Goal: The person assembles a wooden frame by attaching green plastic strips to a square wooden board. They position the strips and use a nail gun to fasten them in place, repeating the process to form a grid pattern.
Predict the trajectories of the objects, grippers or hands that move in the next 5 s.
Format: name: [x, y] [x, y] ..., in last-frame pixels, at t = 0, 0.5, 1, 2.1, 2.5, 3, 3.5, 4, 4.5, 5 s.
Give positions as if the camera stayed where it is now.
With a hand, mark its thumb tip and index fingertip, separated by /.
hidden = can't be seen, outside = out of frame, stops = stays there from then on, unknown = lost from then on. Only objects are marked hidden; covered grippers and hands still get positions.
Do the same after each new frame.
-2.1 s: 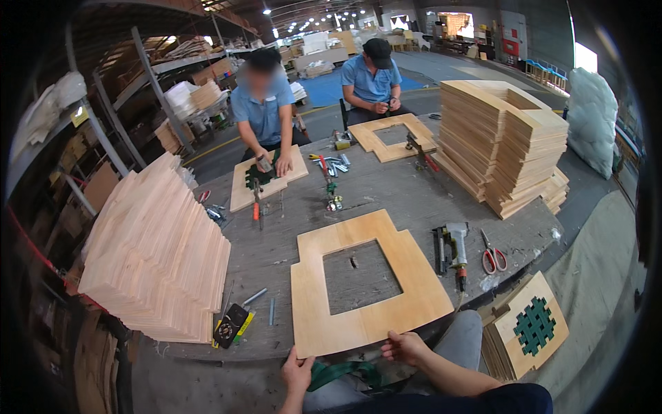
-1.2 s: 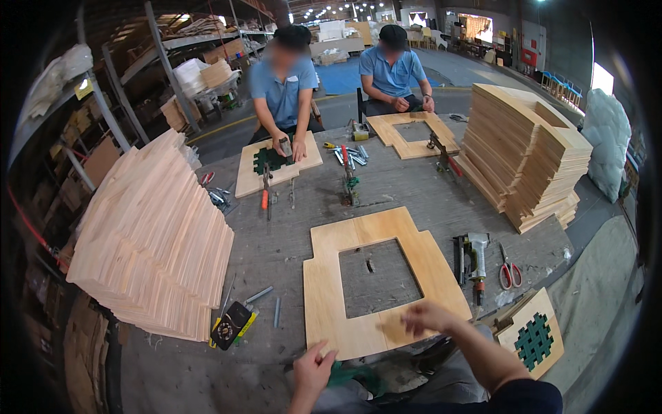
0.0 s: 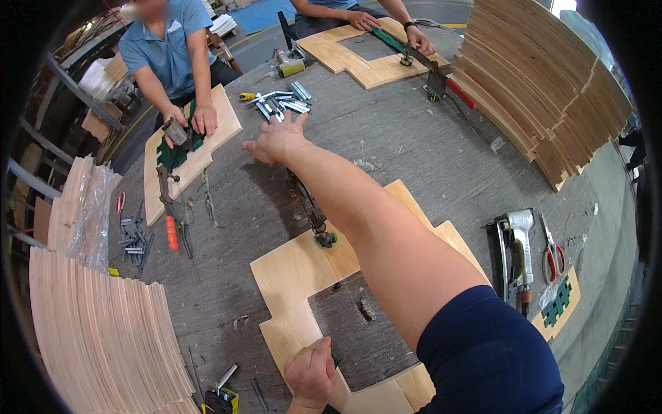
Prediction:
square wooden frame board: [290, 305] [290, 305] [460, 293] [452, 269] stops
long green webbing strap: [333, 398] [334, 413] outside outside outside outside outside outside outside [385, 350]
red-handled toggle clamp: [293, 169] [300, 183] stops
left hand: [330, 354]/[328, 341] [324, 340]/[323, 331] [303, 399]/[282, 392] outside outside outside outside outside outside [357, 349]/[344, 338]

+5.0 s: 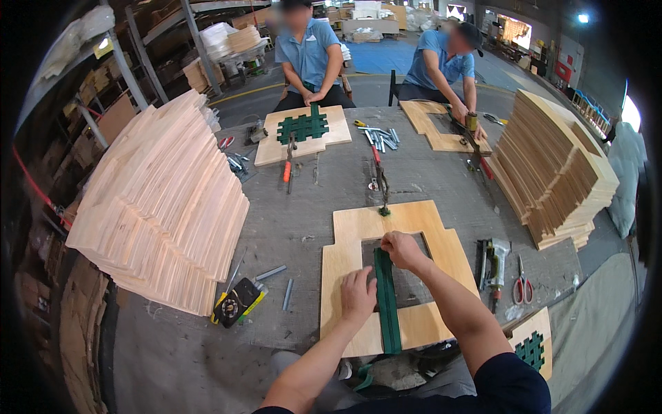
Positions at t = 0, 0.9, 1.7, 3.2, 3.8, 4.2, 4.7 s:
long green webbing strap: [387, 300] [381, 292] [376, 291] [383, 297] stops
silver pneumatic nail gun: [496, 264] [496, 264] [496, 264] [392, 235] [384, 236] [378, 238] [379, 239]
left hand: [374, 280]/[370, 268] [375, 256]/[368, 239] [372, 253]/[362, 234] [379, 250]/[372, 233] [372, 252]/[368, 237] [371, 252]/[368, 248] [373, 252]/[370, 250]
right hand: [385, 246]/[383, 244] [371, 230]/[370, 229] [415, 213]/[410, 212] [377, 223]/[382, 227] [369, 226]/[373, 228] [363, 229]/[368, 230] [368, 231]/[372, 232]

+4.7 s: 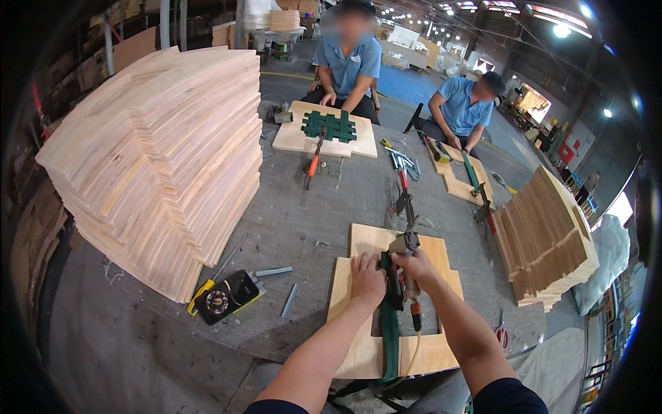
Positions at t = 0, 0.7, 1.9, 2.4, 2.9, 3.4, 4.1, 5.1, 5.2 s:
long green webbing strap: [390, 326] [380, 310] [384, 341] [391, 312] [388, 310] [385, 310] [381, 306] stops
silver pneumatic nail gun: [404, 265] [439, 278] [468, 303] stops
left hand: [386, 275]/[382, 272] [371, 264]/[367, 253] [383, 411]/outside [365, 376]/[391, 353] [371, 370]/[401, 344] [369, 364]/[395, 339] [369, 375]/[391, 355] stops
right hand: [392, 254]/[394, 256] [433, 257]/[431, 260] [392, 344]/[375, 348] [376, 355]/[369, 363] [376, 375]/[367, 384] [373, 376]/[365, 386] [370, 373]/[369, 377] [367, 379]/[364, 386] [369, 377]/[365, 383]

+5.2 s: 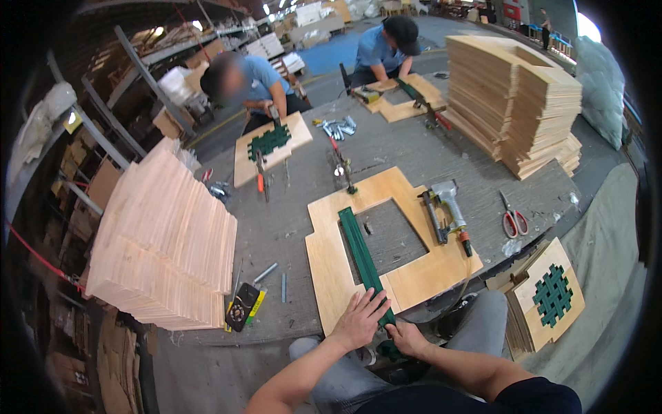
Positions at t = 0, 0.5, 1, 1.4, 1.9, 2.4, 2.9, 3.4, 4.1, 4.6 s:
left hand: [376, 322]/[389, 300] [376, 320]/[387, 297] [376, 321]/[389, 301] [375, 321]/[388, 303] [375, 320]/[388, 304] [376, 320]/[389, 305] [382, 338]/[391, 320] [388, 324]/[395, 330] [389, 318]/[387, 322] [395, 317]/[394, 314]
right hand: [386, 324]/[391, 332] [385, 329]/[388, 336] [387, 332]/[391, 344] [387, 336]/[391, 349] [390, 339]/[393, 351] [391, 343]/[394, 353] [387, 329]/[392, 329] [384, 332]/[386, 334] [409, 326]/[404, 322] [444, 211]/[450, 206]

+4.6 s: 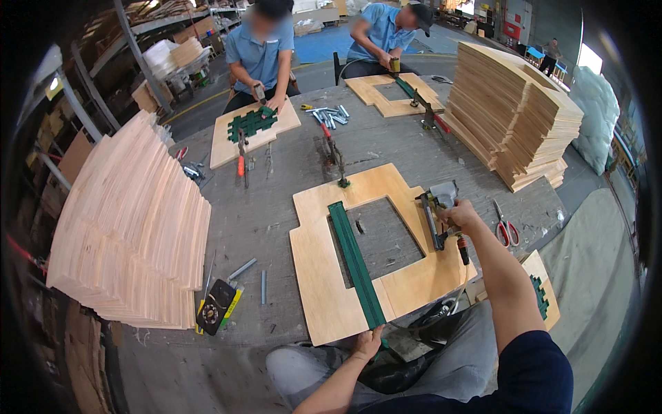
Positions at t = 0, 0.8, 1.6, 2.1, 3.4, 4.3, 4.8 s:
long green webbing strap: [357, 266] [362, 262] [361, 251] [357, 265] [354, 298] [351, 280] [356, 270]
silver pneumatic nail gun: [443, 210] [394, 307] [378, 314] [425, 301] [389, 308] [413, 306] [455, 243]
left hand: [383, 321]/[379, 316] [390, 318]/[385, 308] [387, 320]/[383, 315] [384, 321]/[390, 328] [351, 255]/[363, 263] [352, 262]/[361, 270] [371, 308]/[365, 306]
right hand: [438, 213]/[443, 208] [379, 309]/[391, 305] [369, 313]/[376, 304] [408, 292]/[415, 286] [376, 303]/[382, 300] [403, 289]/[403, 290] [446, 227]/[455, 239]

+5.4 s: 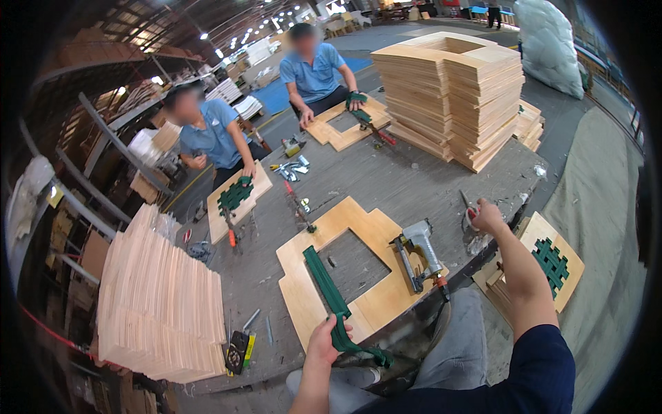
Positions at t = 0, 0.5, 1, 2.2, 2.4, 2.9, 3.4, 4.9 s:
long green webbing strap: [333, 302] [332, 303] [332, 304] [359, 366] [361, 370] [350, 369] [329, 315] [377, 332]
silver pneumatic nail gun: [421, 252] [421, 252] [421, 252] [420, 247] [420, 240] [440, 225] [437, 236] [437, 236]
red-handled scissors: [471, 211] [387, 300] [368, 308] [467, 229] stops
left hand: [332, 316]/[343, 319] [320, 299]/[328, 304] [324, 300]/[332, 309] [326, 348]/[339, 348] [326, 351]/[338, 348] [334, 356]/[342, 354] [303, 284]/[287, 257] [363, 324]/[367, 326]
right hand: [473, 219]/[479, 202] [395, 310]/[393, 291] [379, 312]/[370, 299] [421, 250]/[432, 238] [423, 241]/[430, 233] [442, 224]/[445, 205] [349, 354]/[343, 353] [376, 326]/[381, 319]

